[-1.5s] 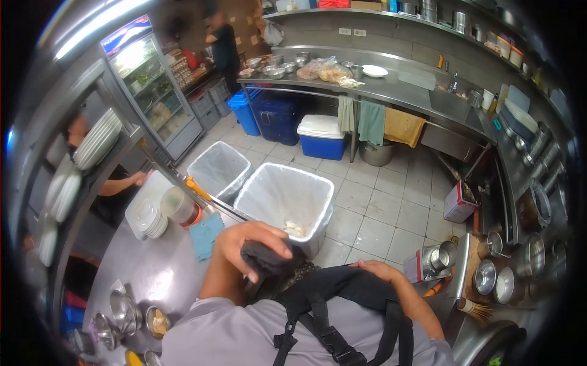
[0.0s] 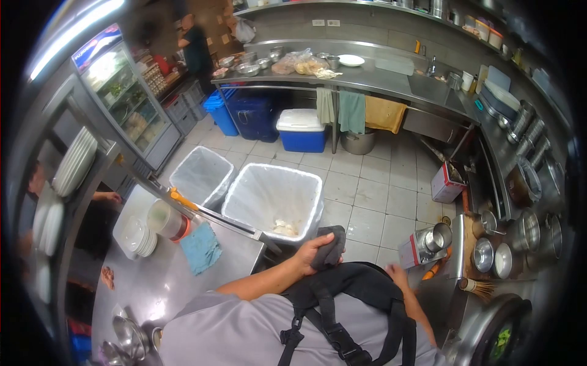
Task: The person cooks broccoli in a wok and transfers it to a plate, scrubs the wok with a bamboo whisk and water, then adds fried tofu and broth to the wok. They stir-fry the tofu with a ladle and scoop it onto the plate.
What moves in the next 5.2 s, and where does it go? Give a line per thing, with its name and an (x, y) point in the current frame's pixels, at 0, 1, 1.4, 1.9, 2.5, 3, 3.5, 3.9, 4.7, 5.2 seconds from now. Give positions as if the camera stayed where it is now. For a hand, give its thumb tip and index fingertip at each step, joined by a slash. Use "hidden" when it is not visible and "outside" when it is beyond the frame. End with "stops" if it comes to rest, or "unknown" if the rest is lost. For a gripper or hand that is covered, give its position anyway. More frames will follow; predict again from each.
dark grey cloth: (330, 245) (376, 242) (423, 281) (459, 315) (494, 338) (491, 343) (474, 339) (481, 344) (496, 340) (498, 338)
broccoli florets: (500, 344) (500, 344) (500, 344) (500, 344) (500, 344) (504, 339) hidden (511, 351) (510, 344) (509, 342)
left hand: (331, 234)/(342, 242) (378, 220)/(389, 236) (434, 265)/(432, 279) (472, 302)/(461, 315) (507, 327)/(500, 338) (499, 341)/(496, 344) (484, 339)/(482, 338) (489, 344)/(486, 344) (504, 338)/(500, 340) (505, 336)/(502, 337)
right hand: (386, 269)/(389, 267) (385, 337)/(385, 335) outside outside outside outside outside outside outside outside

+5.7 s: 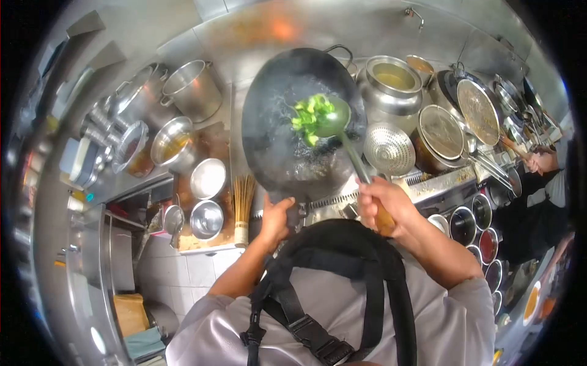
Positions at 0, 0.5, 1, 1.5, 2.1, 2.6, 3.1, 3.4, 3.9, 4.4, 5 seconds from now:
dark grey cloth: (290, 210) (298, 177) (275, 213) (275, 190) (301, 172) (313, 184) (325, 189) (317, 159) (314, 164) (280, 224) (287, 216)
long steel ladle with wooden grip: (351, 154) (372, 137) (356, 184) (366, 334) hidden hidden hidden (506, 310) (366, 114) (374, 70) (422, 87)
black wok: (304, 124) (307, 126) (296, 125) (306, 136) (313, 115) (312, 119) (309, 126) (305, 115) stops
broccoli florets: (312, 117) (327, 94) (319, 142) (351, 174) outside outside outside hidden hidden hidden hidden
left hand: (294, 200)/(285, 190) (293, 163)/(298, 165) (274, 201)/(264, 188) (276, 178)/(277, 179) (303, 163)/(308, 161) (315, 176)/(319, 173) (333, 193)/(330, 183) (310, 150)/(311, 148) (302, 153)/(307, 156) (269, 215)/(277, 215) (271, 203)/(284, 205)
right hand: (364, 185)/(360, 185) (389, 175)/(367, 167) (364, 200)/(357, 201) (345, 299)/(341, 284) outside unknown

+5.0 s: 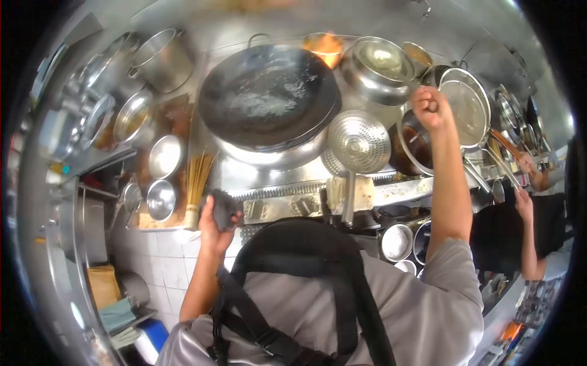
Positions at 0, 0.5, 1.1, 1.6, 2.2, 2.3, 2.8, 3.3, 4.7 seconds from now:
dark grey cloth: (224, 210) (235, 188) (182, 222) (181, 225) (173, 236) (177, 234) (175, 229) (202, 195) (255, 153)
long steel ladle with wooden grip: (404, 78) (367, 91) (363, 190) stops
bamboo whisk: (195, 188) (195, 188) (195, 188) (193, 188) (246, 106) (245, 84) (262, 111) (291, 102) (298, 63)
left hand: (207, 195)/(223, 197) (217, 171)/(240, 176) (173, 214)/(177, 205) (168, 217)/(178, 212) (156, 232)/(173, 224) (159, 230)/(176, 221) (158, 224)/(174, 215) (180, 184)/(203, 181) (252, 140)/(252, 140)
right hand: (424, 87)/(426, 90) (389, 150)/(392, 130) (352, 246)/(365, 234) (183, 209)/(198, 202) (257, 109)/(255, 99) (254, 100)/(254, 93) (281, 111)/(279, 104) (306, 109)/(303, 101) (312, 84)/(310, 77)

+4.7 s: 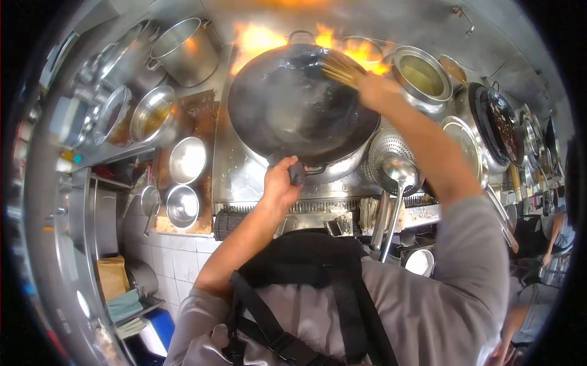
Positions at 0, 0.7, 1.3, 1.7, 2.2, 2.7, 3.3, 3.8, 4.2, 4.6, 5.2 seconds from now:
dark grey cloth: (295, 172) (246, 151) (254, 195) (265, 176) (282, 185) (303, 182) (299, 181) (297, 182) (294, 185) (182, 201) hidden
long steel ladle with wooden grip: (397, 206) (397, 206) (397, 206) (397, 206) (397, 206) (397, 206) (397, 206) (397, 206) (397, 206) (397, 206) (388, 219)
black wok: (304, 103) (291, 91) (327, 106) (291, 99) (296, 103) (301, 105) (303, 106) (304, 103) (304, 104) (310, 106) (310, 106)
bamboo whisk: (345, 73) (312, 129) (350, 169) (362, 152) (361, 77) (360, 55) (322, 81) (317, 92) (393, 57) (234, 192) (229, 192)
left hand: (293, 158)/(291, 157) (257, 153)/(245, 137) (266, 203)/(240, 177) (268, 169)/(262, 158) (288, 194)/(277, 161) (301, 199)/(303, 164) (298, 199)/(298, 164) (297, 197)/(297, 163) (297, 200)/(290, 167) (186, 209)/(176, 193) (280, 239)/(284, 225)
right hand: (361, 101)/(358, 91) (334, 175)/(336, 153) (342, 202)/(361, 177) (381, 193)/(378, 164) (370, 100)/(374, 87) (360, 84)/(366, 73) (328, 103)/(334, 95) (328, 111)/(331, 100) (395, 90)/(401, 71) (234, 221)/(240, 205) (366, 275)/(381, 267)

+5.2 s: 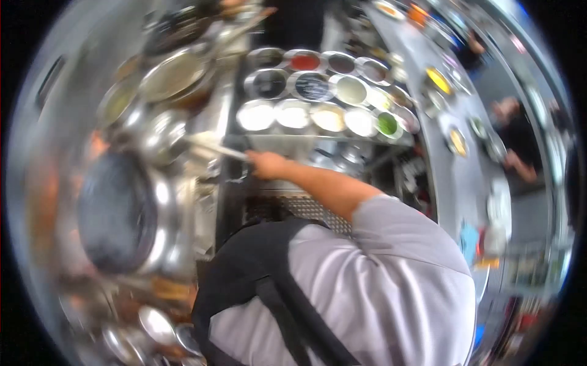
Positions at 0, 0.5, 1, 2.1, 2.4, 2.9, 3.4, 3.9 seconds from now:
long steel ladle with wooden grip: (213, 147) (124, 194) (113, 349) (117, 174) (137, 186) (100, 296) (121, 311) (124, 167)
left hand: (213, 255)/(202, 248) (210, 272)/(202, 266) (229, 343)/(221, 342) (206, 278)/(196, 275) (208, 252)/(198, 250) (211, 297)/(198, 296) (233, 334)/(223, 338) (200, 295)/(193, 295)
right hand: (254, 171)/(249, 155) (197, 226)/(181, 210) (131, 343)/(128, 338) (152, 180)/(141, 170) (151, 188)/(145, 180) (119, 297)/(106, 290) (116, 318)/(112, 314) (172, 177)/(158, 163)

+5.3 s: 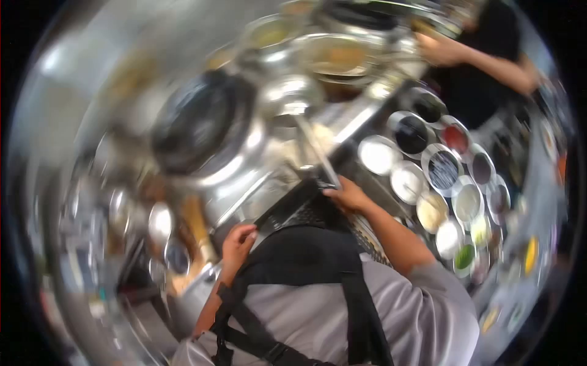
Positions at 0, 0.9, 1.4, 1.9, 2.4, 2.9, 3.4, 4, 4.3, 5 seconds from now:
long steel ladle with wooden grip: (312, 145) (431, 339) outside outside (498, 324) (496, 253) (500, 233) (495, 223) (503, 219) (508, 223)
steel bowl of fried tofu: (490, 319) (490, 319) (490, 319) (486, 323) (472, 291) (396, 215) (375, 207) (416, 200) (425, 192) (453, 175)
left hand: (256, 236)/(255, 228) (349, 284)/(352, 280) (468, 324)/(472, 317) (484, 316)/(485, 313) (458, 284)/(458, 283) (365, 219)/(366, 217) (346, 214)/(344, 213) (386, 207)/(387, 205) (399, 197)/(398, 196) (431, 174)/(428, 175)
right hand: (331, 188)/(332, 177) (377, 358)/(382, 355) outside outside (457, 358)/(460, 350) (464, 299)/(468, 285) (473, 268)/(476, 262) (478, 258)/(478, 251) (489, 257)/(486, 247) (493, 259)/(491, 250)

